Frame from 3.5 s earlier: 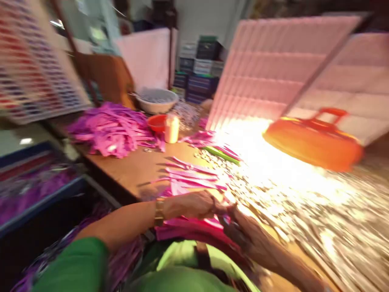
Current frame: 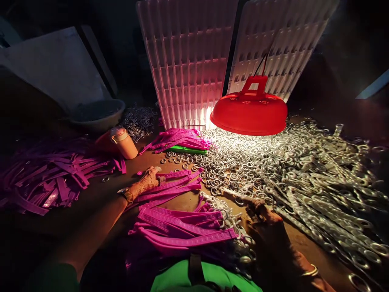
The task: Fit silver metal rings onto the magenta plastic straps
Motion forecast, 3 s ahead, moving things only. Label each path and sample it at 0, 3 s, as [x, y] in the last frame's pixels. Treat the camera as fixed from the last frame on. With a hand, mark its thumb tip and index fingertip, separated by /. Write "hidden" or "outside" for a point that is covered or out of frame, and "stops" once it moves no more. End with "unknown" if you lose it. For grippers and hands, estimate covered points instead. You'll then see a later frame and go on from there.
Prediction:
left hand: [164, 178]/[161, 169] [171, 176]/[175, 180]

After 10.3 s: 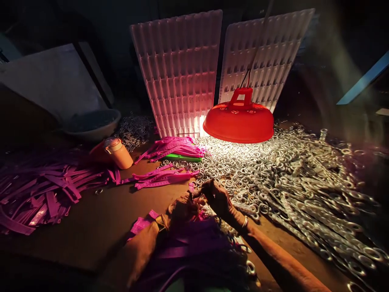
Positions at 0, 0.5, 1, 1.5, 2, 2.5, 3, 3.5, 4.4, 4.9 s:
magenta plastic strap: [191, 190] [195, 199] [199, 210] [199, 211] [202, 266] [205, 265] hidden hidden hidden hidden
right hand: [204, 187]/[204, 189] [204, 186]/[205, 186] [209, 193]/[211, 194] [206, 210]/[207, 205] [211, 253]/[208, 239] [214, 254]/[215, 245] [243, 197]/[241, 190] [245, 197]/[241, 188] [240, 203]/[233, 191] [237, 204]/[231, 192]

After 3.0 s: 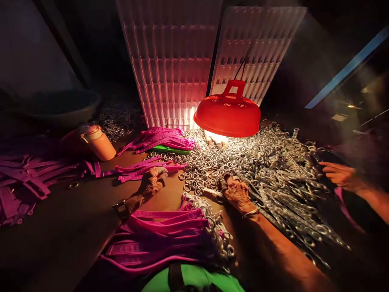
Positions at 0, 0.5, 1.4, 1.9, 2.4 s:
left hand: [168, 175]/[169, 173] [168, 168]/[169, 171] [163, 178]/[163, 179] [159, 166]/[162, 161] [159, 166]/[161, 161]
right hand: [227, 188]/[226, 181] [229, 188]/[226, 180] [224, 193]/[218, 182] [221, 194]/[216, 183] [218, 190]/[212, 182]

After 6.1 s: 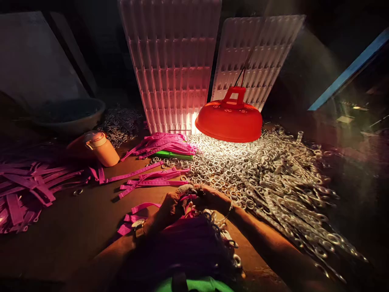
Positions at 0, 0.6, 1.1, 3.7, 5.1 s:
magenta plastic strap: [187, 200] [180, 187] [179, 182] [191, 269] [183, 269]
left hand: [189, 199]/[194, 195] [189, 188]/[190, 185] [186, 192]/[182, 196] [209, 250]/[204, 267] [199, 256]/[182, 267]

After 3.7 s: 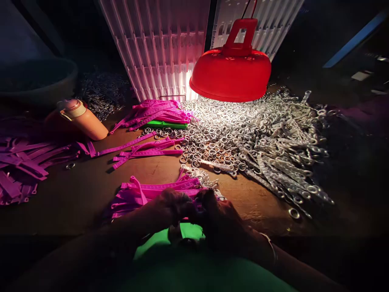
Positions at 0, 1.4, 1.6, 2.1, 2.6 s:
magenta plastic strap: [184, 219] [176, 223] [189, 216] [177, 223] [164, 231]
left hand: [199, 204]/[194, 218] [189, 210]/[174, 219] [189, 209]/[183, 227] [190, 221]/[183, 232] [189, 199]/[184, 208]

